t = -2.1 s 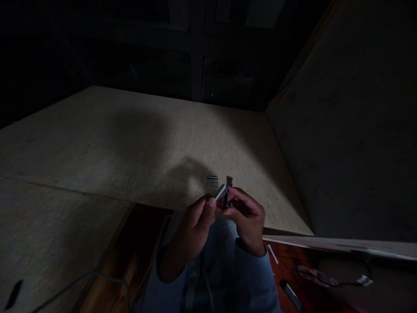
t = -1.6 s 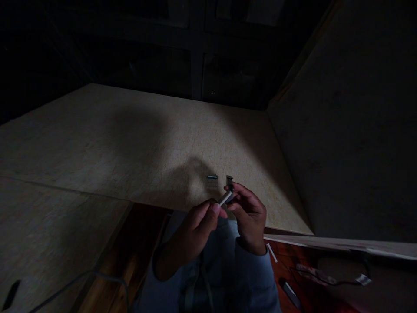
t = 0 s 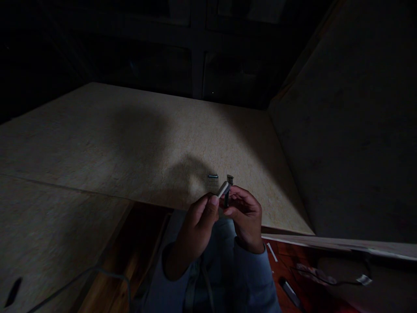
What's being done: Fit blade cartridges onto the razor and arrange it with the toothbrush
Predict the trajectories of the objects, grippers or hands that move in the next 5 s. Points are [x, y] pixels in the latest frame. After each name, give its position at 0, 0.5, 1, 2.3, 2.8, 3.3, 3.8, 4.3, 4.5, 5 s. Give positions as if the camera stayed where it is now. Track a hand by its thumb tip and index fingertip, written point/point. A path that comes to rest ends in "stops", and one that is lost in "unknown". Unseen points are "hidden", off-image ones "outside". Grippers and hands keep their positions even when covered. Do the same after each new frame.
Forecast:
white toothbrush: [219, 195] [212, 196] [207, 196] [212, 195] [210, 201] [199, 199] [207, 199] [219, 194] [224, 194] [232, 201]
dark razor blade cartridge: [227, 197] [225, 192] [223, 193] [231, 193] [228, 193] [218, 191] [221, 193] [240, 190] [236, 190] [243, 188]
left hand: [217, 197]/[221, 212] [225, 198]/[226, 201] [222, 198]/[223, 204] [219, 198]/[224, 191] [233, 201]/[226, 190] [224, 199]/[219, 191] [225, 202]/[225, 206] [221, 194]/[227, 202] [225, 196]/[228, 210] [231, 204]/[232, 222]
right hand: [223, 208]/[228, 189] [220, 205]/[229, 188] [220, 206]/[226, 188] [234, 200]/[235, 193] [229, 203]/[230, 194] [222, 208]/[218, 197] [223, 212]/[230, 187] [239, 199]/[243, 179] [236, 199]/[240, 179] [244, 198]/[243, 179]

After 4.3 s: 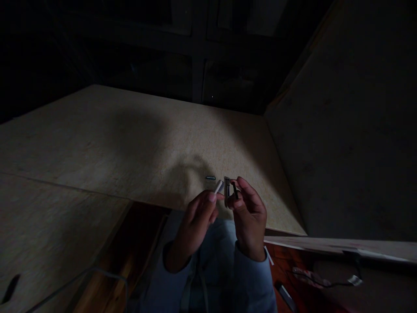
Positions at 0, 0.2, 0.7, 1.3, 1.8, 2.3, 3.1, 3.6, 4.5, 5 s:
white toothbrush: [215, 193] [220, 194] [228, 200] [219, 193] [225, 198] [223, 198] [199, 187] [205, 186] [206, 185] [211, 188]
dark razor blade cartridge: [235, 190] [231, 190] [238, 188] [231, 190] [234, 188] [233, 190] [255, 197] hidden hidden [285, 197]
left hand: [217, 193]/[223, 202] [221, 195]/[223, 209] [226, 203]/[227, 220] [220, 195]/[222, 212] [224, 201]/[227, 217] [222, 199]/[225, 217] [202, 192]/[206, 199] [210, 191]/[211, 194] [211, 190]/[213, 192] [215, 191]/[219, 197]
right hand: [234, 198]/[238, 180] [231, 198]/[236, 180] [239, 197]/[238, 180] [233, 201]/[232, 182] [237, 195]/[235, 180] [238, 197]/[234, 182] [254, 204]/[259, 193] [289, 203]/[278, 192] [288, 202]/[278, 193] [257, 215]/[250, 206]

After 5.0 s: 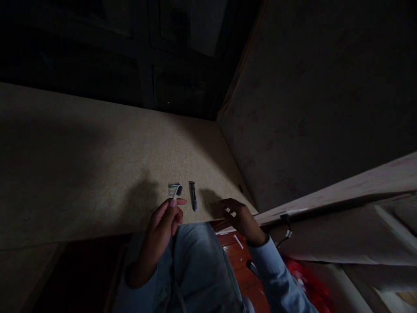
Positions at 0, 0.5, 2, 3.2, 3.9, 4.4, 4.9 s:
white toothbrush: [175, 197] [175, 219] [235, 190] [234, 190] [231, 190] stops
left hand: [178, 199]/[185, 204] [172, 199]/[183, 203] [170, 200]/[170, 197] [170, 198]/[170, 198] [192, 194]/[192, 190] [176, 188]/[179, 187] [174, 186]/[176, 192]
right hand: [222, 211]/[215, 204] [179, 231]/[177, 219] [237, 194]/[234, 195] [237, 199]/[233, 199] [234, 195]/[233, 192] [215, 203]/[212, 199] [191, 195]/[192, 189]

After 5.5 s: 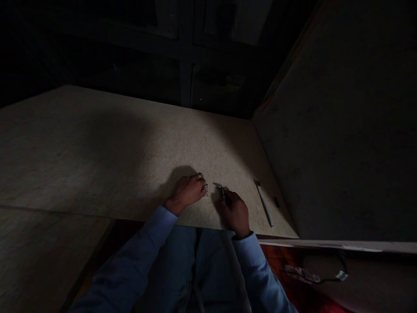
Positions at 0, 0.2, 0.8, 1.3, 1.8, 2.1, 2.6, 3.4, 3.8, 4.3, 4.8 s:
blue-striped razor blade cartridge: [203, 183] [203, 183] [213, 192] [219, 202] [228, 213] [228, 217] [223, 213] [224, 214] [228, 215] [228, 215] [229, 211]
silver and black razor handle: [223, 196] [227, 195] [241, 207] [240, 206] [245, 214] [245, 217] [237, 217] stops
left hand: [203, 186]/[203, 189] [204, 185]/[205, 183] [216, 193]/[210, 195] [222, 204]/[216, 204] [224, 212]/[223, 211] [224, 218]/[222, 210] [220, 219]/[210, 205] [222, 222]/[216, 209] [226, 224]/[221, 209] [229, 225]/[224, 204] [230, 217]/[226, 203]
right hand: [222, 200]/[221, 193] [224, 199]/[224, 191] [238, 202]/[235, 200] [226, 202]/[225, 201] [232, 210]/[229, 210] [231, 212]/[228, 213] [232, 219]/[228, 211] [230, 220]/[224, 209] [232, 221]/[225, 212] [232, 221]/[225, 214] [230, 217]/[222, 214]

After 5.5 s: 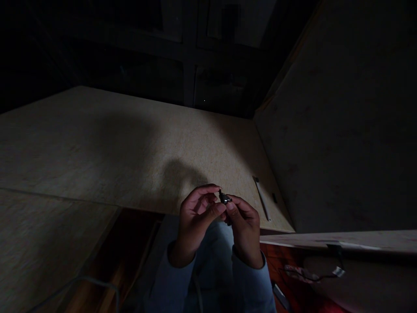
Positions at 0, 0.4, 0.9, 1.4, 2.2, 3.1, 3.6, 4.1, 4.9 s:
blue-striped razor blade cartridge: [222, 197] [219, 197] [226, 194] [221, 197] [220, 196] [219, 195] [264, 188] [269, 184] [266, 185]
silver and black razor handle: [228, 203] [226, 203] [228, 205] [222, 213] [220, 214] [229, 213] [276, 203] [276, 196] [271, 196]
left hand: [225, 204]/[218, 190] [223, 204]/[216, 190] [224, 205]/[215, 188] [215, 199]/[225, 194] [216, 196]/[221, 194] [209, 195]/[211, 193] [207, 193]/[207, 192] [202, 191]/[202, 189] [201, 192]/[199, 182]
right hand: [227, 203]/[221, 201] [226, 202]/[219, 202] [232, 198]/[223, 201] [226, 197]/[216, 210] [222, 197]/[215, 209] [230, 210]/[223, 207] [277, 206]/[273, 205] [277, 197]/[273, 195] [271, 198]/[271, 199]

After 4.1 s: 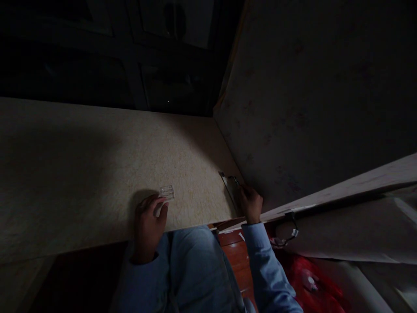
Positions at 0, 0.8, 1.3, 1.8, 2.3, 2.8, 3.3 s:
silver and black razor handle: [240, 187] [237, 188] [236, 190] [237, 190] [237, 190] [237, 189] [233, 194]
clear plastic cartridge case: [167, 192] [167, 192] [167, 192] [168, 194] [164, 194] [157, 197] [176, 201]
left hand: [166, 202]/[166, 201] [167, 204]/[163, 193] [168, 201]/[164, 189] [169, 200]/[166, 187] [168, 199]/[166, 188] [172, 205]/[168, 191] [180, 207]/[176, 191]
right hand: [241, 188]/[238, 186] [237, 190]/[238, 190] [236, 192]/[239, 188] [234, 193]/[238, 187] [236, 193]/[238, 188] [239, 193]/[241, 188] [191, 211]/[195, 196]

